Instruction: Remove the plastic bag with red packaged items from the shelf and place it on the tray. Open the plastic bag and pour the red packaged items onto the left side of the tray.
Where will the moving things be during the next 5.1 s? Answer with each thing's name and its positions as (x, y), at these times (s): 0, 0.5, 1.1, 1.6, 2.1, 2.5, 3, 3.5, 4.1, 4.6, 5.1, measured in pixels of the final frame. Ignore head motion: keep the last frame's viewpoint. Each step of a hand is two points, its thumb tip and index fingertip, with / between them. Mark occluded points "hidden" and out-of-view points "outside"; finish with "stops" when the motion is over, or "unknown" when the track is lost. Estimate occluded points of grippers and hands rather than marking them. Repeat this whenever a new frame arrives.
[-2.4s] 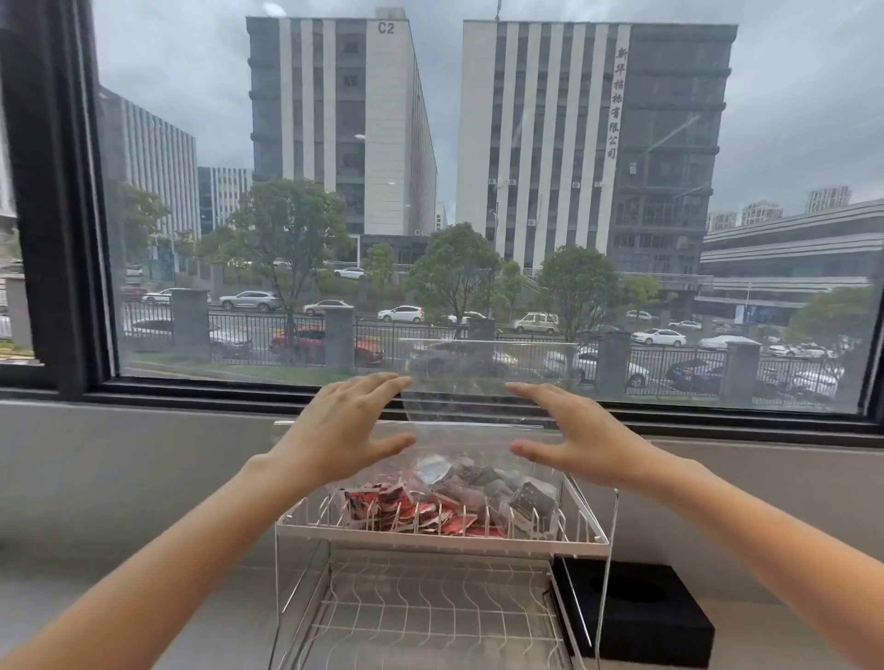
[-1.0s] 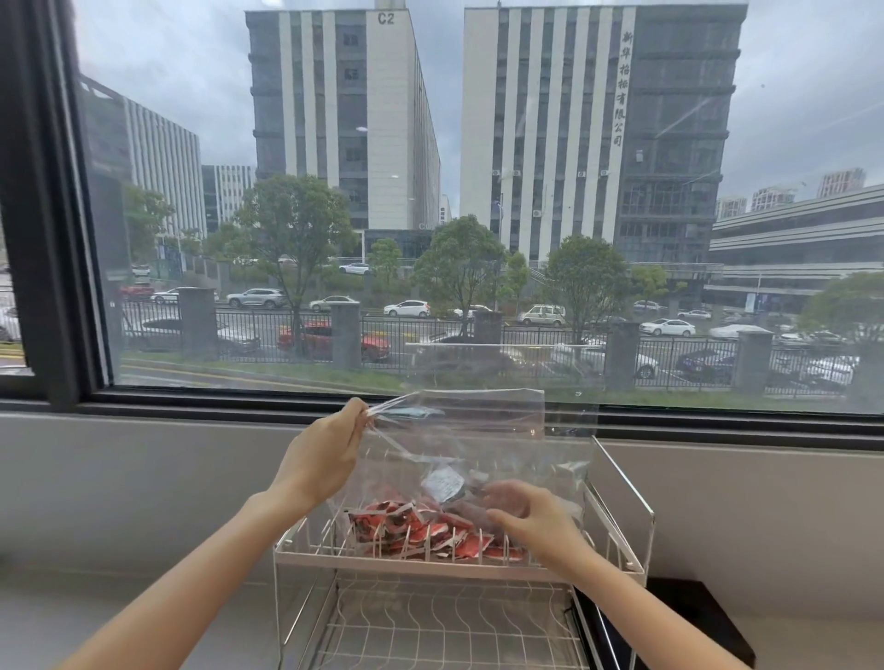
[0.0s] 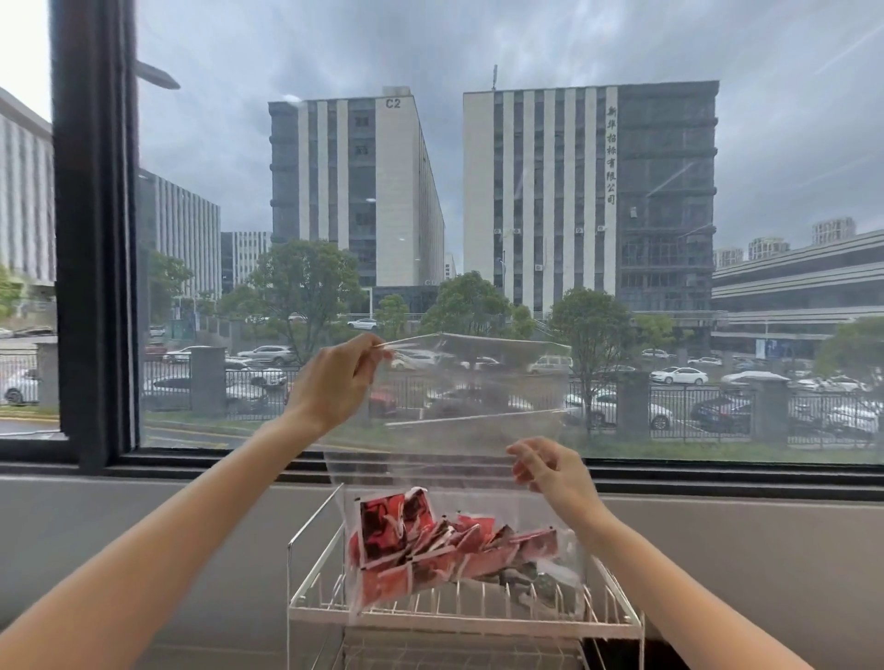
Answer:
clear plastic bag for red packets: (453, 470) (482, 552) outside outside outside outside outside outside outside outside outside
bunch of red packets: (442, 547) (471, 655) outside outside outside outside outside outside outside outside outside
left hand: (380, 348)/(385, 352) (397, 413)/(402, 423) outside outside outside outside outside outside outside outside outside
right hand: (512, 445)/(505, 453) (551, 533)/(537, 545) outside outside outside outside/(615, 654) outside outside outside outside outside

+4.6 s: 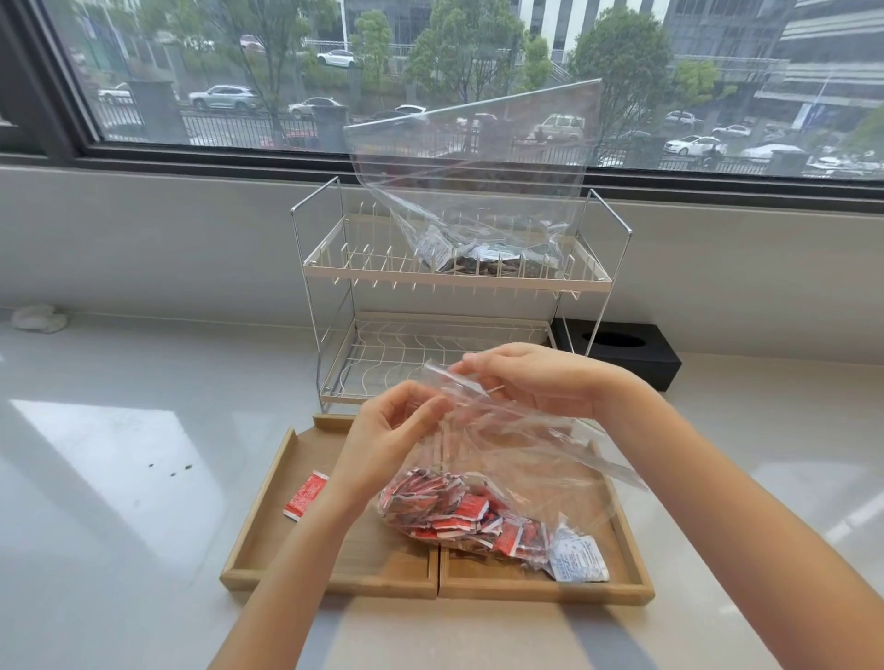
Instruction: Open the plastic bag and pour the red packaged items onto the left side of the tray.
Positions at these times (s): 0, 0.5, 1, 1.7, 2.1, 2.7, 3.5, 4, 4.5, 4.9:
clear plastic bag for red packets: (495, 472) (495, 471) (495, 460) (499, 451) (503, 454) (498, 439) (493, 401) (478, 410) (459, 411) (457, 425)
bunch of red packets: (459, 515) (463, 517) (460, 515) (462, 515) (464, 515) (467, 505) (466, 497) (453, 500) (448, 504) (452, 508)
left hand: (448, 403)/(454, 409) (441, 403)/(452, 399) (431, 398)/(442, 395) (423, 392)/(431, 391) (421, 389)/(430, 388) (418, 380)/(427, 378) (394, 356)/(400, 354) (394, 362)/(396, 361) (434, 524)/(406, 454) (431, 542)/(421, 494)
right hand: (458, 364)/(437, 387) (465, 384)/(461, 383) (485, 395)/(468, 415) (534, 400)/(522, 426) (560, 370)/(544, 402) (600, 349)/(600, 360) (607, 379)/(643, 321) (501, 522)/(511, 486) (500, 507)/(502, 495) (506, 535)/(500, 513)

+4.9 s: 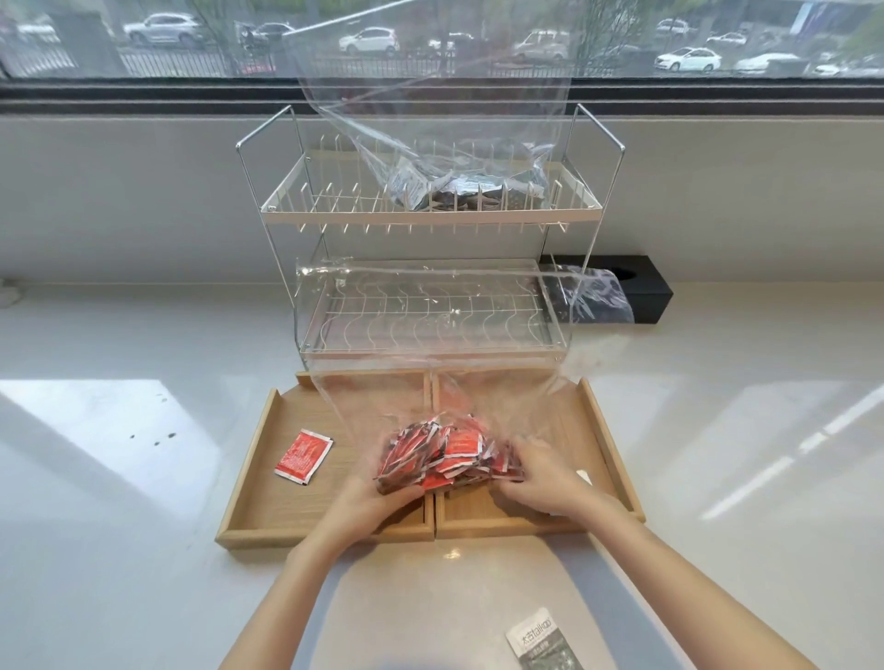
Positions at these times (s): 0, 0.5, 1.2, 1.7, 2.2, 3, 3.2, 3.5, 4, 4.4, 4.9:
clear plastic bag for red packets: (445, 373) (422, 355) (374, 423) (365, 410) (354, 405) (348, 365) (339, 353) (331, 334) (335, 324) (320, 273) (366, 235)
bunch of red packets: (445, 455) (417, 428) (383, 476) (379, 472) (367, 435) (353, 397) (349, 397) (345, 403) (348, 404) (355, 433) (355, 433)
left hand: (425, 489)/(412, 444) (392, 423)/(389, 423) (330, 502)/(297, 467) (323, 529)/(316, 469) (281, 442)/(293, 426) (260, 331)/(265, 325) (248, 312)/(245, 320) (231, 270)/(212, 270) (218, 261)/(223, 259) (150, 136)/(124, 143) (171, 108)/(192, 117)
right hand: (499, 476)/(493, 455) (492, 414)/(490, 409) (445, 458)/(462, 445) (449, 497)/(435, 450) (447, 403)/(435, 396) (442, 307)/(433, 298) (434, 278)/(433, 268) (440, 245)/(429, 243) (454, 207)/(444, 214) (459, 121)/(447, 125) (515, 76)/(501, 84)

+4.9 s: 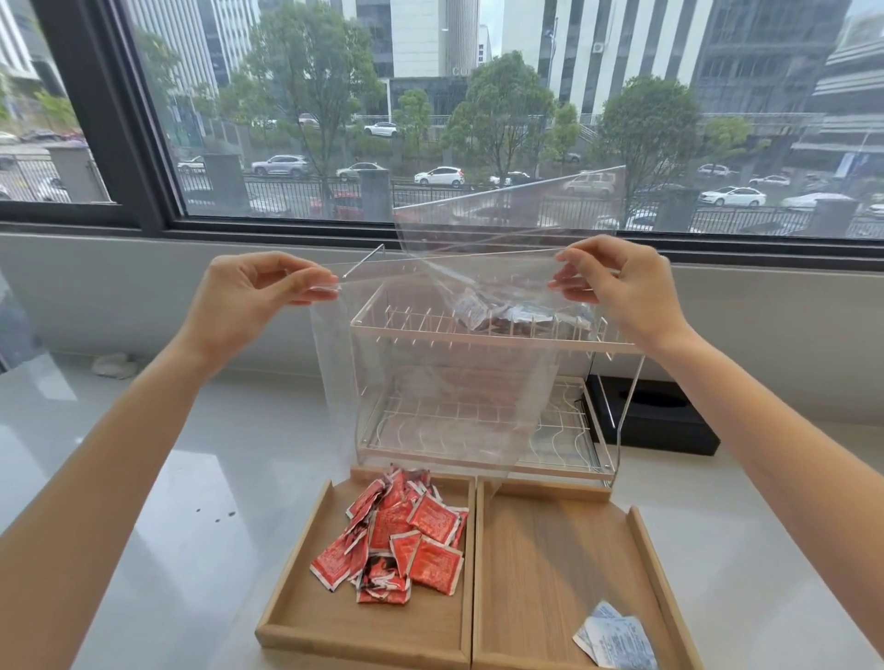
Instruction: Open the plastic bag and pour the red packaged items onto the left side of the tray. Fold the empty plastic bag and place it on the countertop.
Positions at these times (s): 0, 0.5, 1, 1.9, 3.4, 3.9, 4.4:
clear plastic bag for red packets: (442, 362) (527, 375) (527, 525) (521, 549) (524, 499) (537, 479) (586, 566)
left hand: (326, 274)/(336, 278) (403, 370)/(412, 357) (425, 605)/(428, 595) (437, 524)/(425, 506) (417, 449)/(433, 446) (415, 418)/(424, 422) (461, 483)/(461, 454)
right hand: (567, 253)/(555, 256) (683, 358)/(665, 353) (634, 616)/(625, 614) (628, 545)/(622, 524) (637, 465)/(630, 459) (662, 429)/(668, 424) (698, 465)/(716, 467)

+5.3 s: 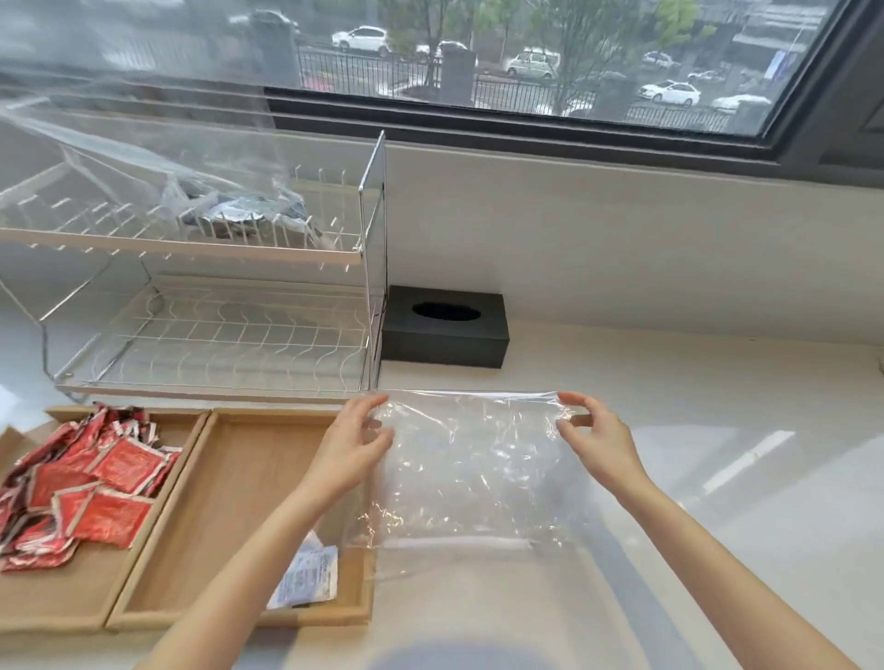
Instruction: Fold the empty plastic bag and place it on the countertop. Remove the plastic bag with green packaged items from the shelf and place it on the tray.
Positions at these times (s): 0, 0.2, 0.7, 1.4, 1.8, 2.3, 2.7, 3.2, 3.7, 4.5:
clear plastic bag for red packets: (470, 472) (483, 443) (479, 425) (472, 414) (471, 412) (462, 414) stops
clear plastic bag of green packets: (166, 145) (166, 145) (166, 145) (166, 145) (166, 145) (166, 145) (166, 145) (166, 145) (166, 145) (198, 149)
left hand: (394, 423)/(390, 386) (433, 413)/(404, 367) (443, 389)/(419, 350) (459, 394)/(437, 366) (455, 395)/(437, 366) (443, 390)/(429, 357) (371, 440)/(356, 399) (229, 426)/(226, 381) (39, 237)/(41, 198) (140, 191)/(152, 185)
right hand: (560, 416)/(555, 390) (555, 399)/(551, 371) (528, 384)/(535, 361) (492, 401)/(496, 373) (490, 399)/(494, 372) (482, 396)/(487, 353) (426, 447)/(438, 391) (296, 436)/(317, 383) (203, 258)/(237, 207) (266, 204)/(297, 189)

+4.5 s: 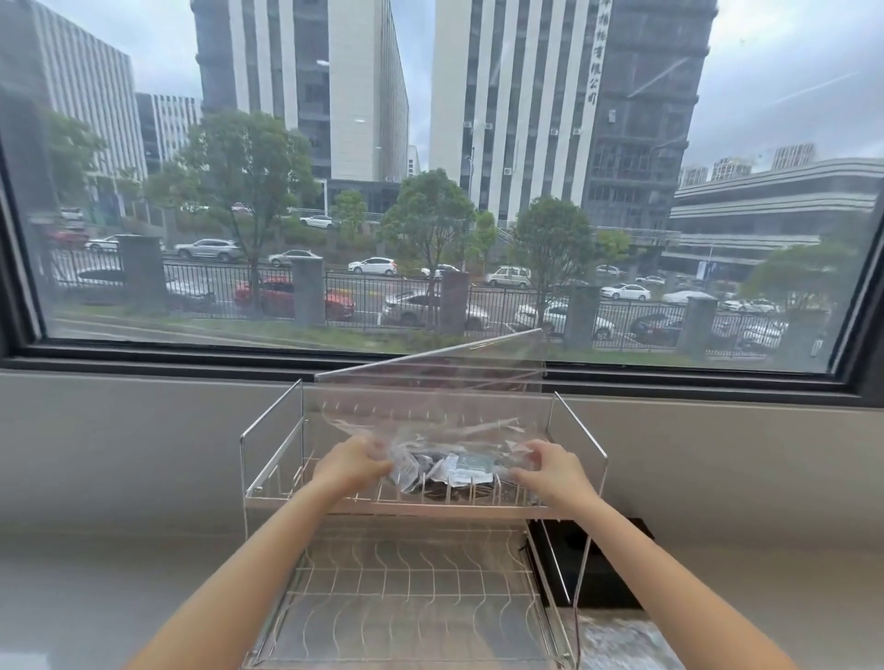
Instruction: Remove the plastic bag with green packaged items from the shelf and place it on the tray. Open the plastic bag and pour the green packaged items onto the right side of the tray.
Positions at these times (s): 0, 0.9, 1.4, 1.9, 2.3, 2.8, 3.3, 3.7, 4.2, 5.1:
clear plastic bag of green packets: (442, 421) (470, 369) outside outside outside outside outside outside outside outside
left hand: (393, 458)/(389, 448) (385, 380)/(391, 400) outside outside outside outside outside outside outside outside
right hand: (506, 468)/(515, 448) (566, 396)/(557, 402) outside outside outside (608, 669)/(600, 669) (528, 597)/(506, 626) outside outside outside

